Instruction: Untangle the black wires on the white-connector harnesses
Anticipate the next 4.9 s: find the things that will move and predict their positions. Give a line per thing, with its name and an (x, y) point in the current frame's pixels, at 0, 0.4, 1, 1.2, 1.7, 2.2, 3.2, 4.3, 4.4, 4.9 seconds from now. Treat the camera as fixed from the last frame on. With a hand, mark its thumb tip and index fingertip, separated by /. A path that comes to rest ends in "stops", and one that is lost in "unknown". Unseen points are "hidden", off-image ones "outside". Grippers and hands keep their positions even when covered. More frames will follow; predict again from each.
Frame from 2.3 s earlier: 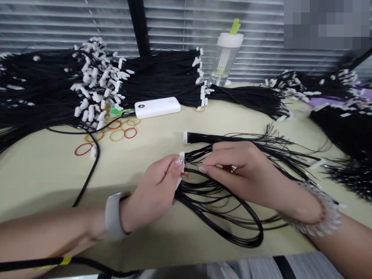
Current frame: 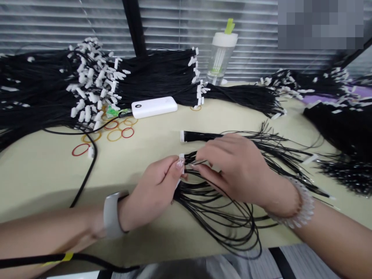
looped black wire harness with white connectors: (212, 198) (212, 186) (205, 170) (208, 178) (211, 185) (209, 185) (208, 174) (205, 183) stops
left hand: (184, 161)/(183, 178) (180, 159)/(179, 176) (171, 146)/(173, 165) (175, 151)/(176, 168) (176, 154)/(176, 170) (176, 154)/(177, 171) (174, 150)/(177, 165) (174, 154)/(178, 168) stops
right hand: (200, 167)/(200, 161) (220, 136)/(209, 118) (248, 182)/(254, 194) (225, 195)/(236, 211) (188, 184)/(197, 196) unknown

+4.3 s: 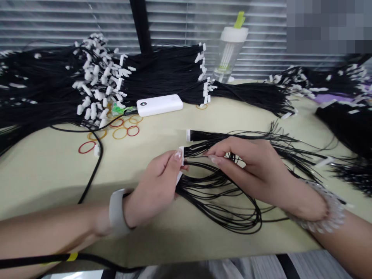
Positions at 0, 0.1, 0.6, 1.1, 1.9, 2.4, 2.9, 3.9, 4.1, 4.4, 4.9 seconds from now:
looped black wire harness with white connectors: (214, 186) (213, 186) (214, 186) (213, 186) (218, 199) (216, 173) (221, 183) (218, 177) (219, 179) (215, 187) (217, 188)
left hand: (181, 154)/(185, 168) (181, 154)/(185, 170) (182, 154)/(185, 171) (182, 154)/(184, 172) (191, 160)/(190, 179) (178, 148)/(183, 164) (182, 152)/(184, 169) (184, 154)/(185, 171) (185, 155)/(187, 172) stops
right hand: (217, 163)/(210, 160) (218, 163)/(210, 160) (222, 164)/(214, 161) (224, 164)/(217, 167) (211, 173)/(211, 174) (229, 172)/(251, 177) unknown

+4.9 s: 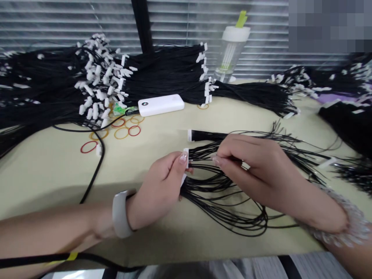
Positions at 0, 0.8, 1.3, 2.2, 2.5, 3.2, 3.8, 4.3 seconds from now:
looped black wire harness with white connectors: (219, 188) (222, 199) (221, 194) (221, 184) stops
left hand: (187, 156)/(188, 174) (192, 162)/(191, 178) (189, 160)/(189, 178) (182, 150)/(184, 168) (182, 149)/(185, 167) (181, 152)/(184, 169) (184, 158)/(180, 174) (189, 151)/(183, 170)
right hand: (220, 161)/(223, 168) (207, 170)/(205, 174) (215, 158)/(209, 128) (231, 195)/(259, 196) (220, 198)/(234, 203) (209, 188)/(226, 199) (202, 190)/(210, 199) (208, 191)/(213, 200)

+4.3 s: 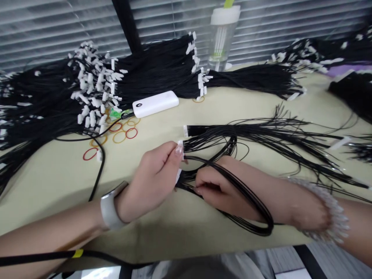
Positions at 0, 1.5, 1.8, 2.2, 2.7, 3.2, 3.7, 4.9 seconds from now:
looped black wire harness with white connectors: (216, 180) (213, 170) (213, 171) (212, 170) (215, 169) (217, 171) (217, 171) (216, 166)
left hand: (181, 148)/(177, 168) (166, 146)/(168, 167) (166, 146)/(168, 168) (166, 147)/(167, 168) (168, 149)/(167, 171) (169, 145)/(170, 166) (168, 143)/(171, 163) (176, 147)/(179, 163)
right hand: (205, 186)/(212, 195) (201, 183)/(204, 188) (203, 186)/(204, 193) (199, 179)/(204, 194) (197, 185)/(192, 195) (212, 179)/(217, 187) (203, 184)/(213, 204) (293, 83)/(282, 46)

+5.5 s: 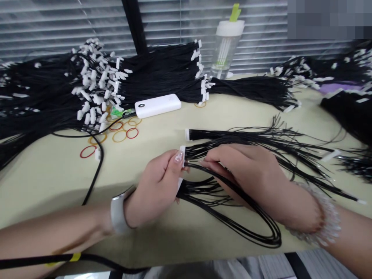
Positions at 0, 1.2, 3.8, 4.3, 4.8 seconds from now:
looped black wire harness with white connectors: (216, 191) (211, 163) (211, 164) (215, 174) (219, 191)
left hand: (181, 155)/(181, 175) (173, 143)/(177, 157) (176, 143)/(179, 158) (180, 149)/(183, 165) (185, 156)/(187, 172)
right hand: (212, 166)/(212, 170) (226, 149)/(242, 135) unknown

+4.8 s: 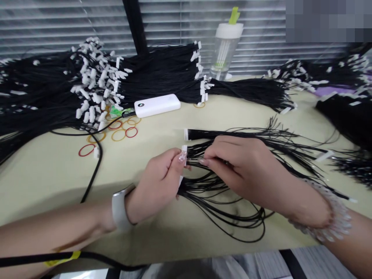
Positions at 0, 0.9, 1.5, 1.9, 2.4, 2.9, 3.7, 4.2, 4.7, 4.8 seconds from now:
looped black wire harness with white connectors: (216, 189) (216, 194) (216, 198) (213, 176) (210, 165) (209, 159) (211, 168) (212, 167) (214, 170) (214, 170)
left hand: (184, 154)/(186, 170) (186, 157)/(184, 176) (187, 158)/(179, 178) (179, 148)/(180, 165) (172, 142)/(177, 156) (168, 140)/(174, 153) (169, 145)/(170, 164) (171, 146)/(171, 165) (174, 148)/(174, 167) (173, 148)/(174, 166)
right hand: (210, 160)/(207, 166) (209, 165)/(208, 168) (205, 168)/(204, 171) (210, 167)/(217, 145) (229, 148)/(240, 139) unknown

